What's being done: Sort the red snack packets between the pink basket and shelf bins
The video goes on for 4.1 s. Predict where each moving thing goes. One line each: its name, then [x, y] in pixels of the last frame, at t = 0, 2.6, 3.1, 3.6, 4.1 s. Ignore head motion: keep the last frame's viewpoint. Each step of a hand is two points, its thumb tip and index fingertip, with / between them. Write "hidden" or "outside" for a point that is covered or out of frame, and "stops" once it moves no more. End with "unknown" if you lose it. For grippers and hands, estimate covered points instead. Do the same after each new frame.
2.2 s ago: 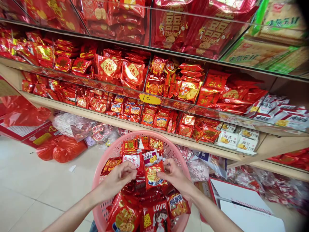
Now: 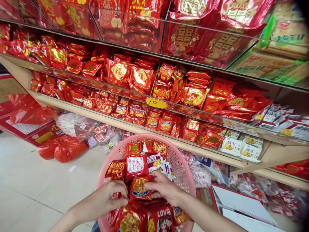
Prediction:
right hand: [144, 186]/[148, 179] [185, 196]/[183, 187] [203, 187]/[205, 181] [194, 181]/[198, 174] [187, 184]/[188, 185]

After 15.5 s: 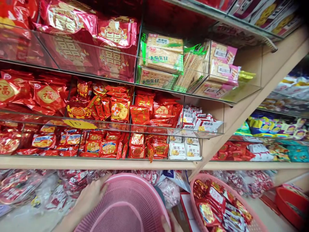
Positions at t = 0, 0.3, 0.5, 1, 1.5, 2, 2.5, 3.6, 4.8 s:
purplish-pink mesh basket: [123, 213] [127, 202] [125, 198] [118, 219] stops
small red and gold foil snack packets: [137, 151] [137, 151] [137, 151] [137, 151] [137, 151] [138, 158] [138, 189] [149, 178] [131, 194]
left hand: [106, 182]/[110, 175] [109, 177]/[113, 169] [108, 172]/[109, 165] [137, 148]/[141, 137] [136, 144]/[140, 135] [136, 165]/[142, 150] [136, 173]/[141, 157] [138, 154]/[140, 149] [133, 186]/[139, 178]

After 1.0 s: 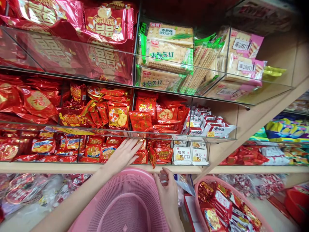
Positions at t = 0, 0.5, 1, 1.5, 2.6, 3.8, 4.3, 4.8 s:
small red and gold foil snack packets: [140, 157] [139, 157] [139, 165] [140, 198] [151, 187] [131, 210] [131, 212] [130, 216]
left hand: [138, 154]/[143, 143] [137, 150]/[141, 140] [137, 174]/[143, 158] [137, 183]/[142, 165] [140, 160]/[142, 154] [134, 202]/[140, 191] [132, 202]/[137, 187] outside/[137, 191]
right hand: [156, 174]/[162, 168] [156, 187]/[159, 180] [153, 188]/[151, 182] [150, 190]/[142, 187] [159, 182]/[154, 176] [139, 197]/[132, 195] [141, 200]/[132, 199] [138, 201]/[129, 200]

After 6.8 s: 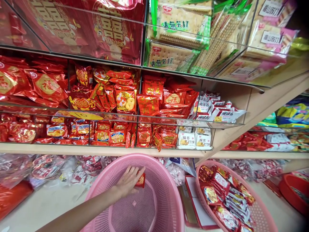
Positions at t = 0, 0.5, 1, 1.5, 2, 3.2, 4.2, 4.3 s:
small red and yellow snack packet: [158, 141] [158, 141] [158, 141] [154, 154] [143, 167] [148, 166] [146, 166] [145, 167]
left hand: [137, 191]/[146, 168] [137, 194]/[139, 167] [132, 195]/[135, 169] [136, 176]/[134, 154] [143, 176]/[148, 148] [147, 176]/[148, 149] [141, 177]/[143, 149] [141, 178]/[141, 149]

